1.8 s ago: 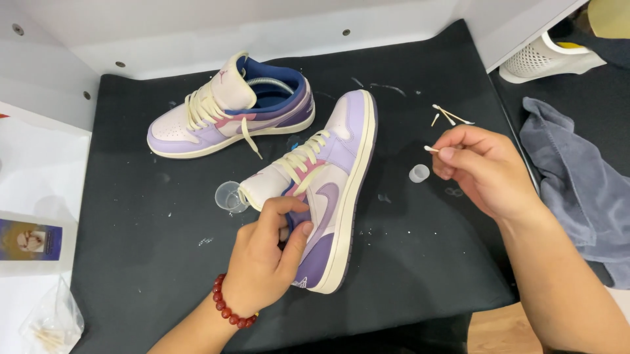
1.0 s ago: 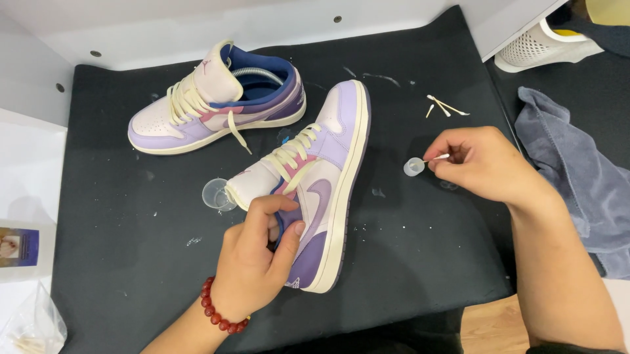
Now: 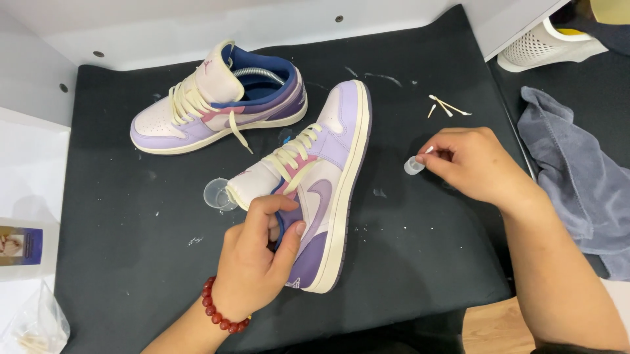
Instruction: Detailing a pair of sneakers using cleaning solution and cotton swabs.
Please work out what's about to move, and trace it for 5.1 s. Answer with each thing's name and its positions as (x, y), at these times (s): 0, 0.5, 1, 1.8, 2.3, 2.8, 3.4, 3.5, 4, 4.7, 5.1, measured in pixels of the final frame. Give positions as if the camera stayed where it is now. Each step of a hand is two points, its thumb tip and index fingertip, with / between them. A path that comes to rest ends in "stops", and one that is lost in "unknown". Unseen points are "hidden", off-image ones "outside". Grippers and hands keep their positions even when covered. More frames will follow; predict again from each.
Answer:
cotton swab: (423, 156) (425, 153) (430, 151) (424, 168) (366, 225) (361, 231) (362, 221) (360, 224) (363, 217) (365, 205) (364, 218)
right hand: (423, 157)/(424, 153) (421, 157)/(422, 152) (428, 152)/(431, 148) (420, 170)/(422, 168) (366, 234)/(364, 229) (360, 230)/(358, 223) (359, 227)/(358, 219) (358, 226)/(357, 218) (361, 223)/(359, 215) (362, 214)/(360, 206) (364, 213)/(360, 206)

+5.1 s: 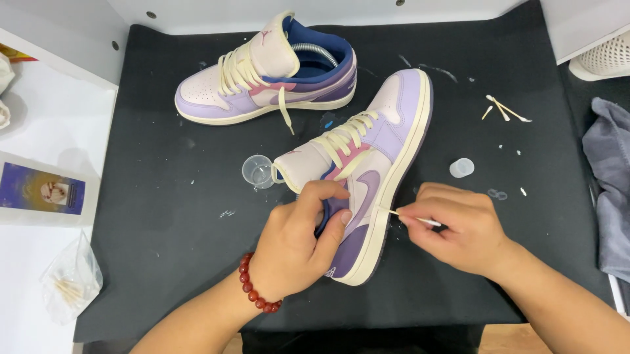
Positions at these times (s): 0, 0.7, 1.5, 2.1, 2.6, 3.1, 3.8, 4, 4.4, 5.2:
cotton swab: (409, 216) (412, 210) (415, 220) (415, 217) (395, 227) (392, 231) (397, 237) (394, 237) (387, 251) (388, 248)
left hand: (345, 214)/(340, 194) (345, 215)/(341, 194) (344, 214)/(340, 192) (345, 214)/(341, 192) (346, 215)/(342, 191) (347, 215)/(343, 192) (348, 215)/(342, 193) (349, 214)/(342, 192) (349, 213)/(343, 191) (351, 235)/(361, 210)
right hand: (410, 211)/(408, 203) (412, 207)/(410, 199) (408, 223)/(409, 217) (408, 228)/(407, 220) (402, 229)/(398, 216) (394, 238)/(392, 228) (394, 240)/(398, 237) (394, 244)/(398, 239) (394, 253)/(393, 244) (392, 246)/(391, 239)

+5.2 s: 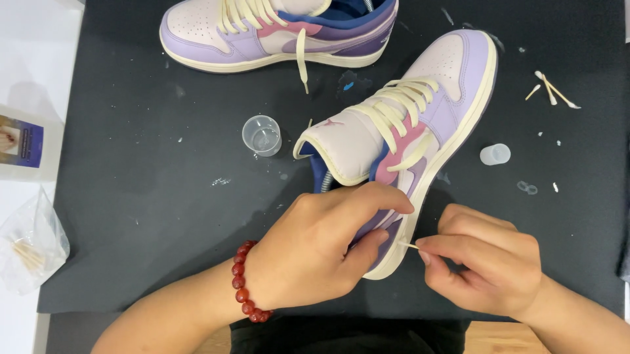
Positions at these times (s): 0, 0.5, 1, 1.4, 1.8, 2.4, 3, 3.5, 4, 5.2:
cotton swab: (418, 248) (415, 244) (412, 250) (415, 247) (416, 246) (412, 248) (412, 249) (405, 260) (413, 248) (409, 257)
left hand: (383, 234)/(403, 208) (384, 233)/(397, 197) stops
right hand: (422, 245)/(425, 239) (420, 245)/(423, 237) (419, 250)/(422, 242) (422, 247)/(425, 241) (420, 247)/(423, 241) (416, 247)/(423, 244) (413, 250)/(421, 249) (411, 257)/(418, 256) stops

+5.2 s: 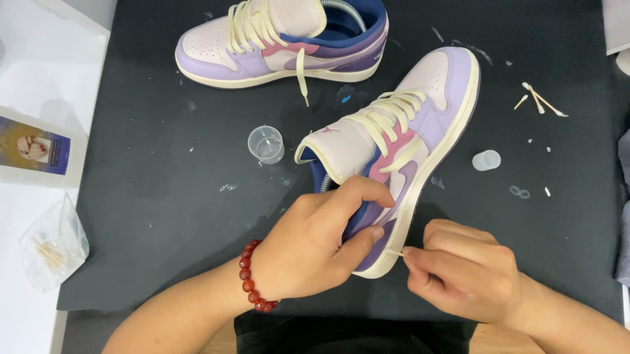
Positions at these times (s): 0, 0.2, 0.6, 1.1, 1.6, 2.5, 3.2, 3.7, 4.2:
cotton swab: (402, 255) (398, 262) (404, 249) (399, 254) (401, 246) (402, 244) (409, 243) (418, 244) (416, 244)
right hand: (404, 253)/(412, 252) (403, 254)/(413, 254) (407, 253)/(414, 250) (405, 249)/(416, 251) (412, 248)/(412, 242) (410, 251)/(408, 244) (412, 244)/(412, 235) stops

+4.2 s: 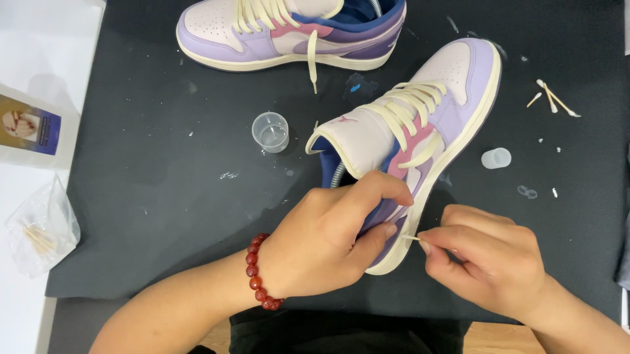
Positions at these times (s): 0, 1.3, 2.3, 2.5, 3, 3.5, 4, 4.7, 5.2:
purple and pink sneaker: (408, 150) (428, 184) (406, 147) (406, 138) stops
cotton swab: (428, 243) (437, 255) (465, 230) (470, 233) (471, 231) (469, 230) (466, 238) stops
left hand: (390, 228)/(401, 195) (398, 252)/(403, 242) (391, 214)/(381, 210) (394, 216)/(388, 209) (389, 223)/(390, 210) stops
right hand: (425, 246)/(425, 237) (426, 256)/(424, 248) (444, 224)/(443, 228) (440, 226)/(445, 226) (441, 227)/(447, 229) (435, 227)/(443, 230) (433, 226)/(443, 225) (429, 235)/(439, 234) (430, 237)/(438, 235)

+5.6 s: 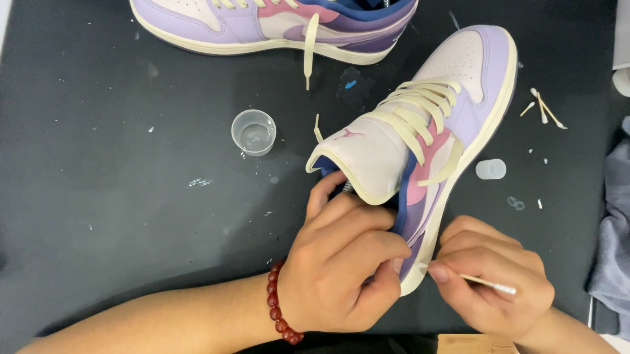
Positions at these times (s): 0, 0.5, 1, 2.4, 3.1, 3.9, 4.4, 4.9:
purple and pink sneaker: (418, 157) (417, 159) (416, 160) (420, 160) (420, 161) (431, 161) stops
cotton swab: (467, 277) (468, 270) (464, 279) (448, 314) (485, 249) (470, 248) (471, 253) (468, 246)
left hand: (390, 257)/(398, 251) (389, 257)/(398, 249) (388, 258)/(397, 253) (389, 258)/(394, 257) (393, 256)/(403, 242) stops
right hand: (430, 262)/(440, 263) (432, 257)/(442, 259) (426, 265)/(438, 267) (410, 295)/(422, 291) (457, 249)/(463, 248) (442, 244)/(448, 237) (441, 244)/(448, 237) (439, 240)/(446, 233)

